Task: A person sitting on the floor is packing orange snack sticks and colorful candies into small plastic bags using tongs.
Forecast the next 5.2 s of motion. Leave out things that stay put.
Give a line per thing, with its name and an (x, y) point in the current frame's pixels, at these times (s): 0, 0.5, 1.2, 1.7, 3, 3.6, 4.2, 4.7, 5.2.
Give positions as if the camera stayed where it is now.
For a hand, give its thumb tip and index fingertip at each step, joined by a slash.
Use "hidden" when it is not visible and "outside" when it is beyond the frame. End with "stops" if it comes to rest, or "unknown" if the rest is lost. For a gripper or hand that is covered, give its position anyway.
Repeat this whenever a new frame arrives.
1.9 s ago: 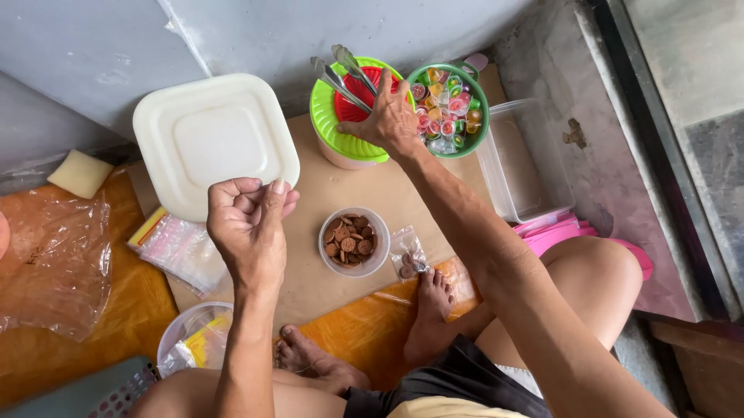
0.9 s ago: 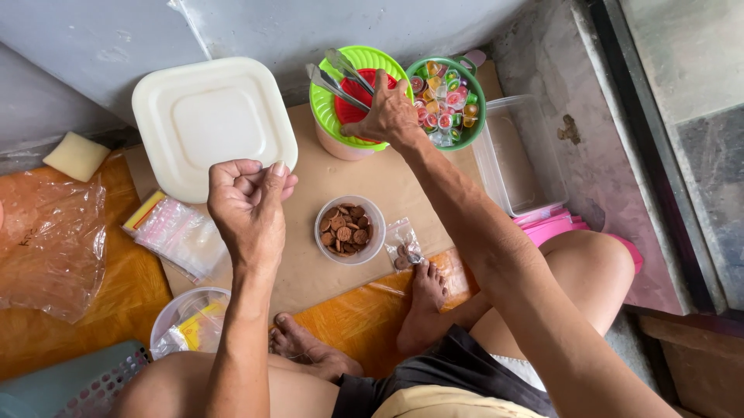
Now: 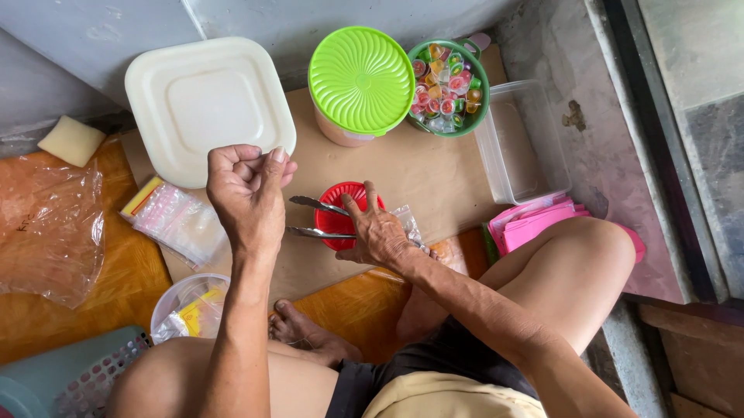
metal tongs: (327, 221) (329, 213) (481, 161) (491, 171) stops
red ribbed round lid: (348, 216) (350, 211) (487, 177) (496, 180) stops
left hand: (280, 150)/(260, 152) (293, 147)/(273, 149) (309, 154)/(288, 154) (305, 155)/(283, 155) (209, 272)/(202, 266) (212, 313)/(203, 315) (219, 314)/(219, 317) (216, 318)/(218, 314) (143, 324)/(143, 323)
right hand: (340, 261)/(346, 197) (340, 253)/(350, 193) (465, 201)/(502, 169) (464, 175)/(497, 138) (402, 306)/(394, 274) (402, 304)/(394, 277) (403, 313)/(395, 284) (410, 317)/(410, 286) (377, 265)/(371, 264)

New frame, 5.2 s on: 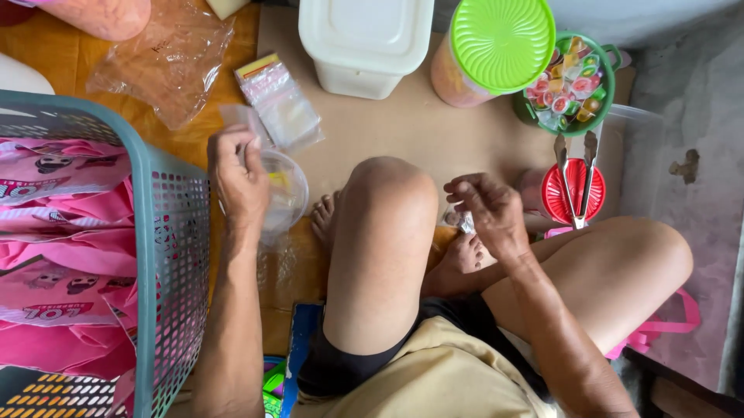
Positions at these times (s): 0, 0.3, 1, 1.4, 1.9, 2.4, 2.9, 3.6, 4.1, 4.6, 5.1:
metal tongs: (578, 181) (578, 181) (578, 181) (578, 181) (578, 181) (578, 181) (578, 181) (559, 174) (549, 170) (547, 183) (547, 183)
small clear zip bag: (242, 125) (483, 45) (566, 63) (530, 69) (555, 46) (413, 66) (436, 53) (508, 46) (532, 55) (541, 55) (543, 47)
left hand: (251, 140)/(252, 138) (464, 88)/(483, 77) (579, 107)/(553, 82) (524, 59)/(530, 41) (544, 51)/outside (379, 63)/(383, 60) (391, 67)/(401, 35) outside/(518, 3) outside/(547, 11) outside/(555, 14) outside/(559, 8)
right hand: (459, 184)/(450, 184) (522, 145)/(500, 117) (567, 70)/(565, 81) (535, 90)/(541, 100) (550, 79)/(559, 63) (494, 73)/(513, 50) (491, 76)/(503, 45) (599, 186)/(623, 191) (581, 165)/(600, 160) (547, 98)/(551, 89) (547, 91)/(542, 93)

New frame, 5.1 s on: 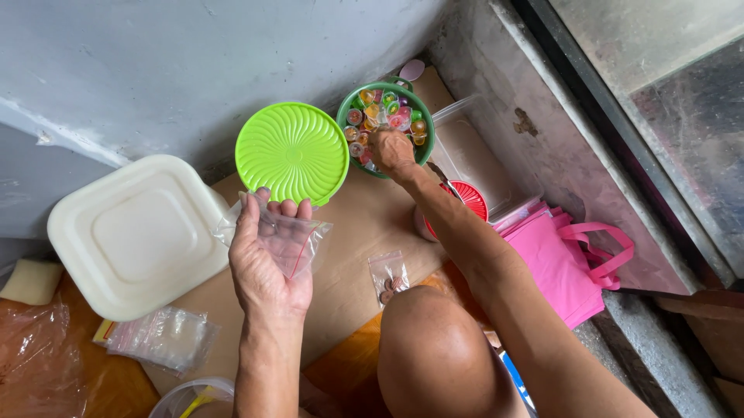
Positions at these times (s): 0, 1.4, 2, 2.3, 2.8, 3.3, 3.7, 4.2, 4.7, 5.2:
small clear zip bag: (277, 235) (257, 262) (249, 243) (255, 232) (247, 250) (230, 287) (233, 273) (244, 250) (259, 233) (265, 236)
red jelly cup: hidden (272, 252) (258, 233) (264, 222) (254, 243) (251, 270) (233, 267) (245, 242) (258, 221) (253, 227)
red jelly cup: hidden hidden hidden hidden (370, 158) (268, 292) (264, 278) (267, 256) (272, 239) (270, 247)
left hand: (245, 194)/(266, 191) (243, 235)/(247, 219) (227, 217)/(246, 204) (235, 207)/(252, 195) (221, 224)/(246, 215) (215, 254)/(236, 223) (215, 253)/(227, 212) (208, 245)/(224, 206) (253, 232)/(239, 215) (256, 238)/(242, 217)
right hand: (370, 147)/(368, 149) (314, 271)/(301, 270) (388, 149)/(386, 143) (391, 145)/(392, 138) (364, 166)/(377, 164) (283, 312)/(264, 312) (273, 300)/(283, 266) (284, 259)/(286, 247) (279, 256)/(284, 237) (293, 254)/(280, 231)

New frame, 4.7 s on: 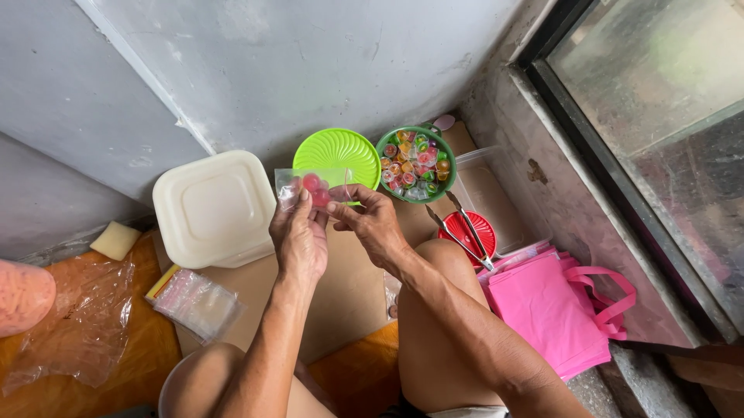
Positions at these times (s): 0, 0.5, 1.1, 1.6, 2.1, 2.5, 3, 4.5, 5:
small clear zip bag: (312, 189) (315, 192) (316, 193) (315, 192) (297, 194) (320, 180) (323, 177) (317, 202) (311, 189)
red jelly cup: (312, 183) (308, 184) (307, 185) (305, 181) (282, 184) (308, 168) (312, 165) (308, 193) (301, 178)
red jelly cup: (319, 199) (316, 202) (313, 204) (296, 203) (279, 202) (303, 185) (306, 182) (305, 208) (298, 196)
green jelly cup: hidden hidden hidden hidden hidden hidden hidden (335, 199) (325, 180)
left hand: (307, 189)/(299, 178) (310, 190)/(301, 177) (309, 186)/(310, 180) (311, 180)/(308, 185) (301, 181)/(292, 186) (326, 165)/(317, 169) (331, 160)/(320, 162) (331, 187)/(314, 189) (321, 174)/(304, 176)
right hand: (323, 204)/(328, 194) (332, 208)/(325, 191) (329, 213)/(321, 203) (325, 212)/(323, 206) (391, 159)/(390, 159) (426, 174)/(431, 171) (420, 163)/(429, 160) (340, 200)/(355, 183) (422, 167)/(423, 169)

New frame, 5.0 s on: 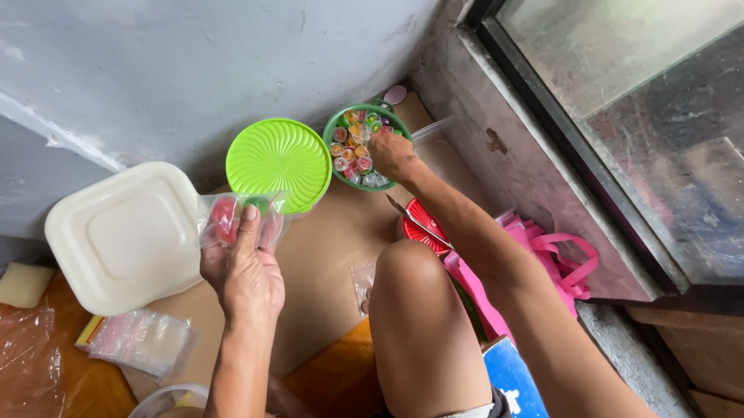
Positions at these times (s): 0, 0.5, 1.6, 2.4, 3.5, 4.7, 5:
small clear zip bag: (241, 221) (240, 206) (213, 245) (225, 243) (291, 254) (273, 258) (289, 246)
red jelly cup: (224, 210) (224, 196) (189, 242) (198, 244) (309, 266) (292, 273) (305, 263)
red jelly cup: (224, 232) (224, 217) (190, 268) (198, 267) (292, 279) (278, 280) (290, 271)
green jelly cup: (257, 207) (256, 194) (221, 238) (227, 233) (304, 250) (288, 259) (302, 248)
green jelly cup: hidden hidden (250, 248) (246, 246) (285, 260) (272, 268) (286, 257)
left hand: (249, 201)/(230, 205) (252, 189)/(232, 190) (229, 228)/(196, 234) (215, 234)/(209, 238) (273, 240)/(276, 239) (279, 238)/(246, 229) (278, 237)/(244, 229)
right hand: (378, 152)/(379, 155) (383, 160)/(384, 160) (269, 249)/(267, 235) (258, 235)/(258, 238) (299, 223)/(302, 198) (282, 230)/(286, 213) (295, 218)/(304, 202)

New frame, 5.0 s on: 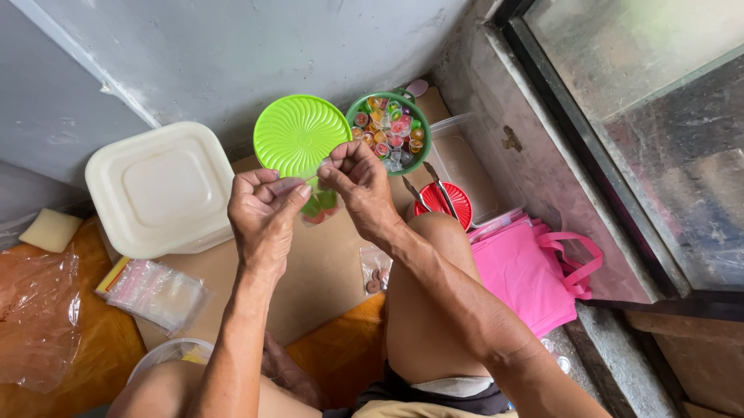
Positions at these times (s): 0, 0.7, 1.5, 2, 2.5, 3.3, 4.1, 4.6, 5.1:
small clear zip bag: (314, 195) (309, 199) (306, 200) (306, 195) (305, 203) (301, 206) (300, 195) (323, 205) (378, 256)
red jelly cup: (327, 212) (320, 215) (319, 212) (318, 211) hidden hidden (309, 212) (333, 226) hidden
red jelly cup: (313, 218) (304, 221) (303, 219) (303, 217) hidden hidden (293, 217) (316, 233) hidden
green jelly cup: (325, 199) (318, 202) (316, 203) (320, 199) (315, 207) (310, 214) (311, 200) (329, 216) hidden
green jelly cup: (310, 206) (303, 209) (303, 212) (304, 205) (302, 213) (298, 216) (291, 206) (315, 221) hidden
left hand: (305, 184)/(275, 175) (302, 181)/(270, 172) (301, 185)/(276, 174) (291, 181)/(260, 175) (298, 187)/(275, 180) (290, 189)/(273, 184) (270, 176)/(254, 176) (304, 182)/(285, 179) (287, 173)/(265, 172)
right hand: (322, 169)/(331, 156) (309, 176)/(320, 158) (311, 179)/(318, 166) (318, 169)/(325, 158) (304, 194)/(309, 172) (301, 194)/(309, 181) (324, 174)/(334, 160) (321, 208)/(311, 199) (379, 251)/(386, 252)

